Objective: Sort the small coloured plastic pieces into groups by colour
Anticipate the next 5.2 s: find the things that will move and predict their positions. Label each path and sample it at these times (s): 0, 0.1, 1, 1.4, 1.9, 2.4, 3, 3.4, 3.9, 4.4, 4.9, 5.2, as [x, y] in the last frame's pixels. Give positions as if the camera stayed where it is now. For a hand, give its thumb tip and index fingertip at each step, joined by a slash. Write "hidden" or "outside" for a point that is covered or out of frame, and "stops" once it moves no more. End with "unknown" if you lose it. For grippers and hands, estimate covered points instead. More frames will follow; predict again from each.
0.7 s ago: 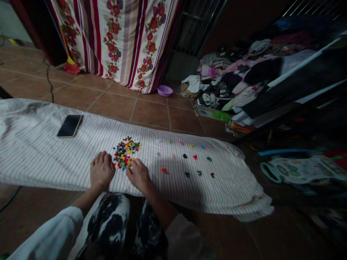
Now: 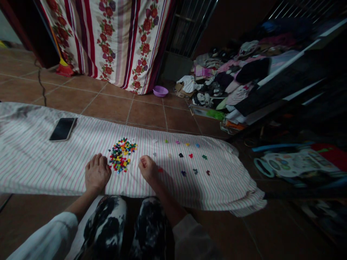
small grey plastic piece: [142, 160] [146, 156] [157, 153] [156, 152] [155, 152] hidden hidden hidden hidden hidden hidden hidden
small dark blue plastic piece: hidden hidden hidden hidden hidden hidden hidden hidden hidden [120, 161] [128, 159] [135, 160]
right hand: [142, 162]/[140, 161] [148, 159]/[145, 157] [159, 155]/[155, 155] [160, 157]/[155, 153] [155, 154]/[152, 151] [123, 171]/[120, 170] [119, 167]/[117, 165] [122, 164]/[120, 163] [120, 164]/[118, 161] [121, 162]/[119, 162] [129, 161]/[126, 160] [136, 162]/[135, 162]

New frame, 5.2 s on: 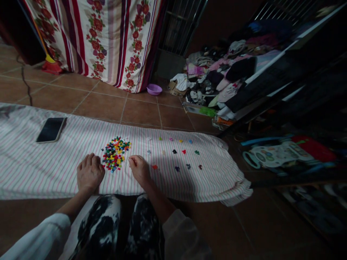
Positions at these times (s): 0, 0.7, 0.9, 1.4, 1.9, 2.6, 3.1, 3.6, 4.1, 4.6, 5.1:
small dark blue plastic piece: [130, 158] [154, 159] [165, 158] [189, 167] [188, 167] [176, 168] [171, 168] stops
right hand: [131, 160]/[129, 160] [155, 161]/[152, 158] [166, 161]/[164, 158] [191, 169]/[189, 167] [190, 169]/[189, 166] [176, 168]/[174, 167] [172, 170]/[169, 168] [171, 170]/[169, 166] [174, 170]/[173, 166] [156, 167]/[152, 165] [125, 167]/[121, 166]

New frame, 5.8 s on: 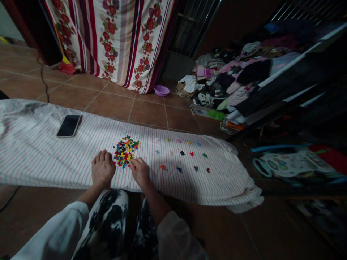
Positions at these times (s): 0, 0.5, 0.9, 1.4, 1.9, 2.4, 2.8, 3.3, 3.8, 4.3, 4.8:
small lime green plastic piece: [130, 162] [134, 159] [149, 148] [171, 141] stops
right hand: [131, 164]/[129, 161] [136, 164]/[134, 161] [149, 150]/[148, 148] [171, 143]/[170, 141] [172, 140]/[170, 139] [171, 140]/[169, 139] [172, 141]/[170, 139] [170, 138]/[169, 136] [139, 154]/[136, 154] [129, 163]/[127, 162] [130, 163]/[128, 162]

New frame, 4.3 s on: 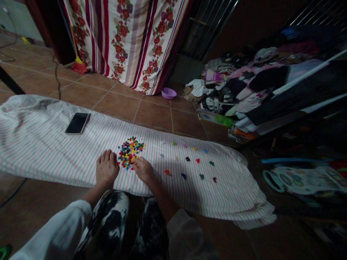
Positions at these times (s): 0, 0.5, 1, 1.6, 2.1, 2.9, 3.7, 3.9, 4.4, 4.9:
small black plastic piece: hidden [133, 162] [149, 160] [192, 160] [190, 158] stops
right hand: [133, 165]/[130, 164] [134, 165]/[132, 164] [150, 164]/[147, 161] [193, 161]/[191, 158] [191, 160]/[188, 157] [192, 161]/[189, 158] [161, 156]/[157, 154] [134, 164]/[131, 161] [126, 165]/[123, 163] [132, 164]/[130, 161]

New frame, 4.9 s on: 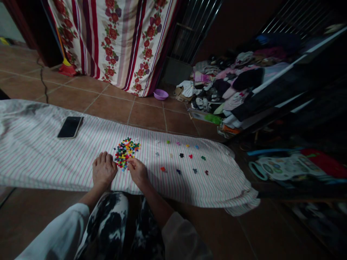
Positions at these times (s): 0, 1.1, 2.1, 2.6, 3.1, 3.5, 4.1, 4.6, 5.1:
small grey plastic piece: [128, 161] [159, 153] stops
right hand: [129, 164]/[126, 161] [162, 155]/[157, 153] [161, 155]/[157, 151] [161, 154]/[158, 150] [129, 162]/[126, 161] [128, 159]/[125, 161] [126, 159]/[124, 160] [126, 157]/[124, 159] [126, 157]/[126, 158]

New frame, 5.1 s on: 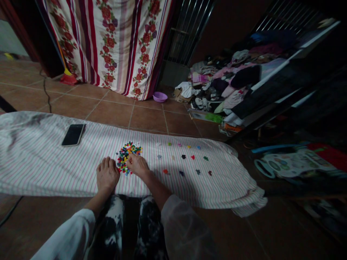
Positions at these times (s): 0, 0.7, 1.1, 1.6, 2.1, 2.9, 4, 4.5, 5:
small grey plastic piece: [127, 159] [154, 155] [162, 157] [160, 156] stops
right hand: [129, 161]/[128, 162] [156, 158]/[153, 156] [162, 159]/[162, 158] [162, 159]/[160, 158] [160, 160]/[158, 155] [160, 159]/[158, 155] [135, 160]/[132, 159] [135, 161]/[134, 159] [138, 158]/[138, 156]

